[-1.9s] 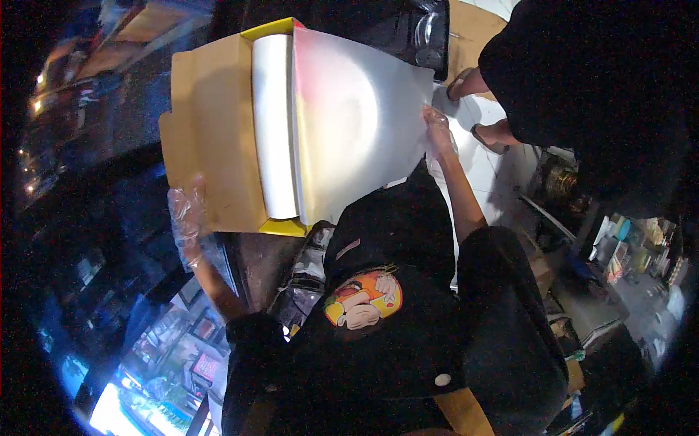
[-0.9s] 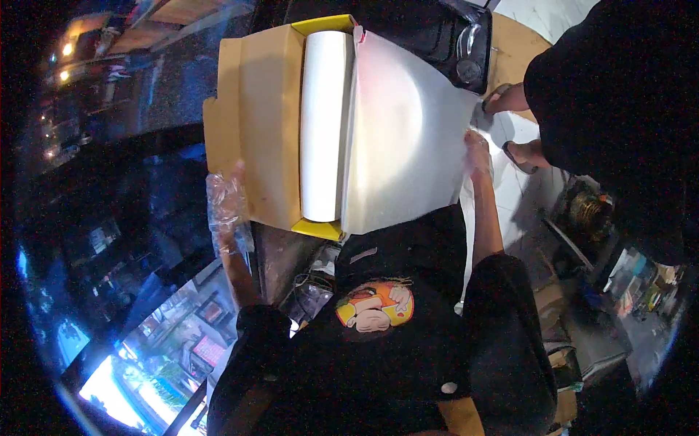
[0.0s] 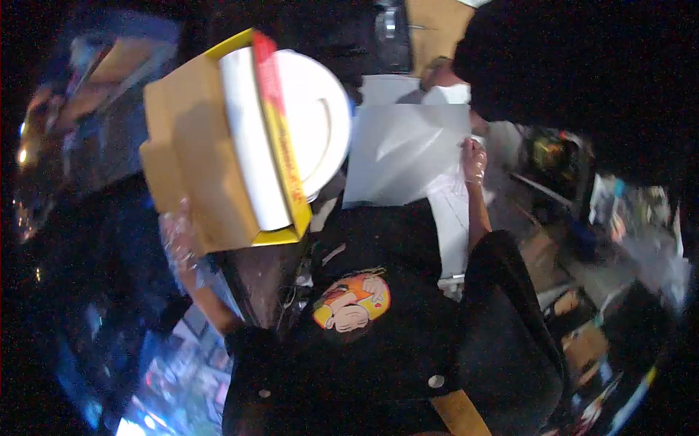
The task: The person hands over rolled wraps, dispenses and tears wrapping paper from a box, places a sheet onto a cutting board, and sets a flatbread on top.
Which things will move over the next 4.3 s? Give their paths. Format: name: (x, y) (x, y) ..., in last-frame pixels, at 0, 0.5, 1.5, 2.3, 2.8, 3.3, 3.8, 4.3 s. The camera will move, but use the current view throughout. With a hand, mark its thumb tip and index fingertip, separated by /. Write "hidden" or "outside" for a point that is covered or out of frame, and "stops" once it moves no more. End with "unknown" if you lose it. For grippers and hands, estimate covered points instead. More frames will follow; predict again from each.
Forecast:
translucent wax paper sheet: (406, 150) (503, 193) (530, 194) (469, 81) (437, 77) (464, 80) (493, 123) (515, 182)
left hand: (185, 211)/(177, 199) (153, 198)/(139, 186) (498, 206)/(494, 192) (400, 74)/(401, 67) (384, 101)/(381, 94) (395, 82)/(391, 73) (466, 32)/(461, 25) (455, 94)/(448, 78)
right hand: (467, 139)/(466, 143) (557, 226)/(548, 226) (573, 195)/(567, 198) (519, 63)/(520, 77) (488, 48)/(496, 57) (503, 89)/(495, 85) (515, 145)/(516, 146) (532, 190)/(535, 195)

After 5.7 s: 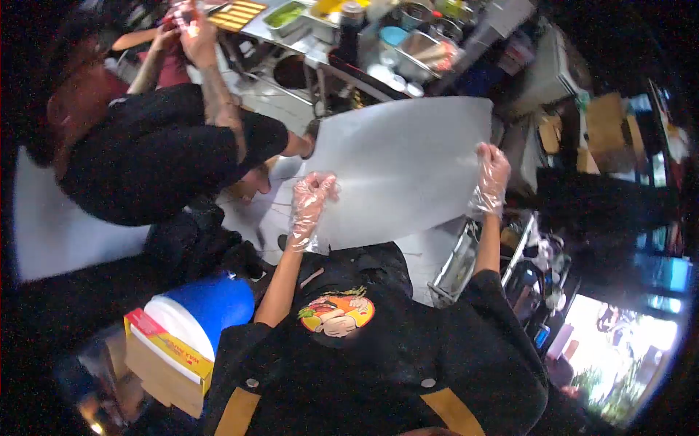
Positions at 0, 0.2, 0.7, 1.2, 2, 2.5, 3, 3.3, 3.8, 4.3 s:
translucent wax paper sheet: (399, 169) (379, 174) (373, 175) (377, 175) (369, 168) (347, 163) (327, 161) (327, 167) (330, 170) (335, 170)
left hand: (333, 179)/(333, 183) (313, 193)/(315, 198) (308, 209)/(310, 210) (312, 208)/(312, 209) (301, 199)/(302, 203) (281, 192)/(284, 195) (265, 179)/(269, 182) (268, 178)/(272, 181) stops
right hand: (483, 144)/(482, 152) (468, 149)/(465, 153) (456, 149)/(452, 155) (460, 151)/(455, 160) (449, 146)/(444, 155) (430, 141)/(427, 148) (422, 153)/(421, 164) (422, 170)/(423, 183) (426, 190)/(425, 198) (434, 184)/(433, 199)

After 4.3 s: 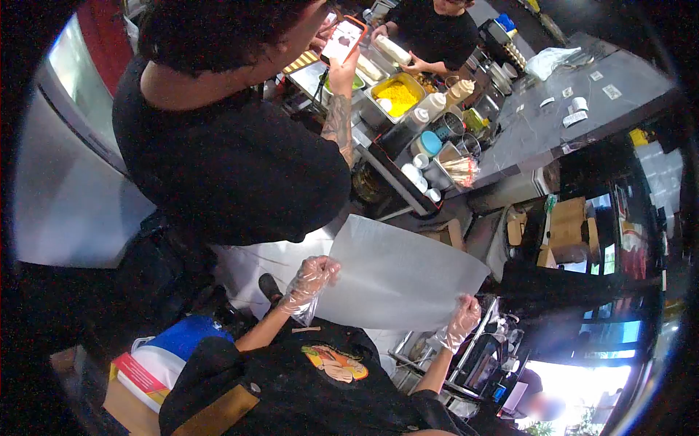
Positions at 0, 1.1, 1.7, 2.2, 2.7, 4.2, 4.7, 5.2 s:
translucent wax paper sheet: (400, 275) (401, 273) (402, 271) (404, 274) (408, 291) (434, 332) (480, 286) (488, 263)
left hand: (338, 267)/(337, 272) (340, 272)/(338, 276) (340, 271)/(340, 275) (341, 277)/(341, 280) (347, 307)/(344, 307) (356, 354)/(355, 349) (436, 314)/(427, 310) (445, 297)/(438, 286)
right hand: (469, 295)/(461, 302) (472, 290)/(466, 297) (473, 285)/(466, 290) (472, 281)/(466, 287) (479, 277)/(470, 281) (503, 321)/(497, 321) (523, 269)/(518, 274) (531, 256)/(528, 258)

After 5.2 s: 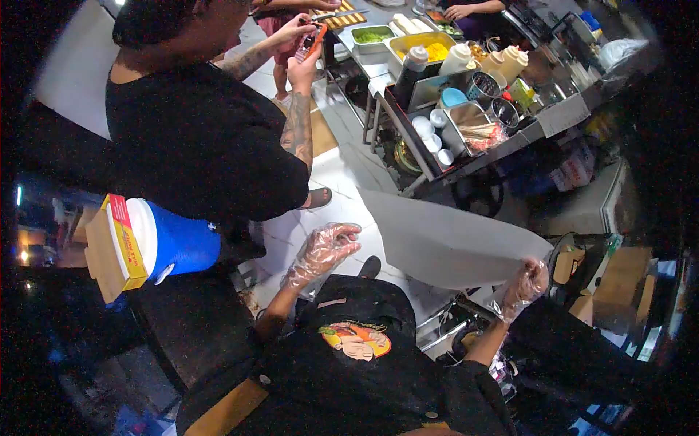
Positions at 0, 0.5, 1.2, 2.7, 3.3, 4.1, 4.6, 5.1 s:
translucent wax paper sheet: (453, 242) (458, 210) (453, 151) (409, 112) (397, 108) stops
left hand: (359, 248)/(358, 231) (444, 180)/(445, 147) (416, 126)/(416, 124) (375, 108)/(375, 107) (373, 104)/(370, 104) (371, 104)/(369, 105) (374, 101)/(372, 101) (373, 100)/(370, 100)
right hand: (527, 259)/(526, 264) (519, 189)/(521, 190) (493, 121)/(496, 122) (500, 109)/(486, 98) (486, 102)/(477, 92) (492, 94)/(475, 89) stops

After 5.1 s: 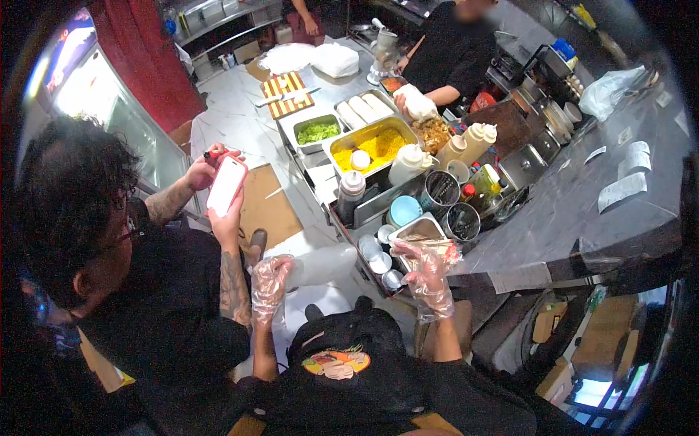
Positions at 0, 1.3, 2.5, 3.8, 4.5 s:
translucent wax paper sheet: (319, 265) (281, 251) (252, 162) (232, 104) (235, 93)
left hand: (289, 266)/(288, 263) (280, 202)/(276, 205) (240, 136)/(236, 139) (226, 92)/(224, 95) (228, 83)/(228, 85)
right hand: (407, 277)/(399, 244) (413, 250)/(416, 235) (310, 102)/(329, 103) (266, 76)/(275, 78) (296, 100)/(303, 100)

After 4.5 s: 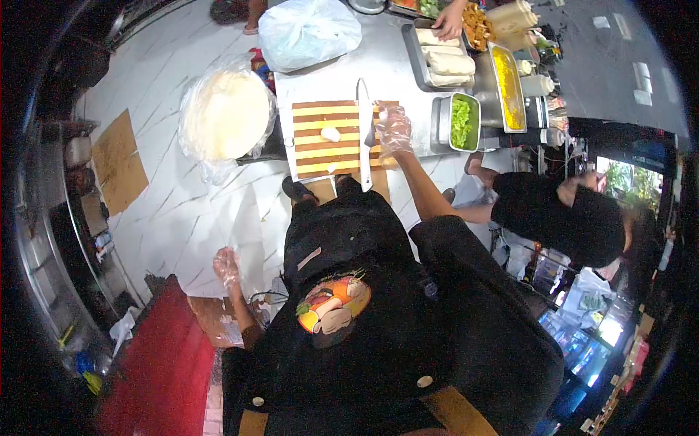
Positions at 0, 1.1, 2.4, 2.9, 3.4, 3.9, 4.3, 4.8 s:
translucent wax paper sheet: (253, 234) (260, 231) (230, 221) (239, 227) (234, 235) (241, 236) (274, 252) (285, 254)
white onion half: hidden (407, 76) (391, 65) stops
white onion half: (330, 134) (330, 134) (338, 112) (287, 104) (376, 87) (384, 83) (393, 80) (403, 76)
left hand: (230, 248)/(230, 249) (243, 247)/(239, 252) (217, 246)/(217, 247) (228, 252)/(228, 254) (230, 265)/(230, 264) (230, 262)/(230, 262) (265, 282)/(263, 282) (270, 283)/(267, 284)
right hand: (379, 125)/(385, 113) (414, 79)/(409, 70) (336, 122)/(332, 108) (288, 112)/(283, 102) (367, 79)/(366, 73) (388, 69)/(389, 61) (388, 58)/(390, 47) (338, 175)/(331, 173)

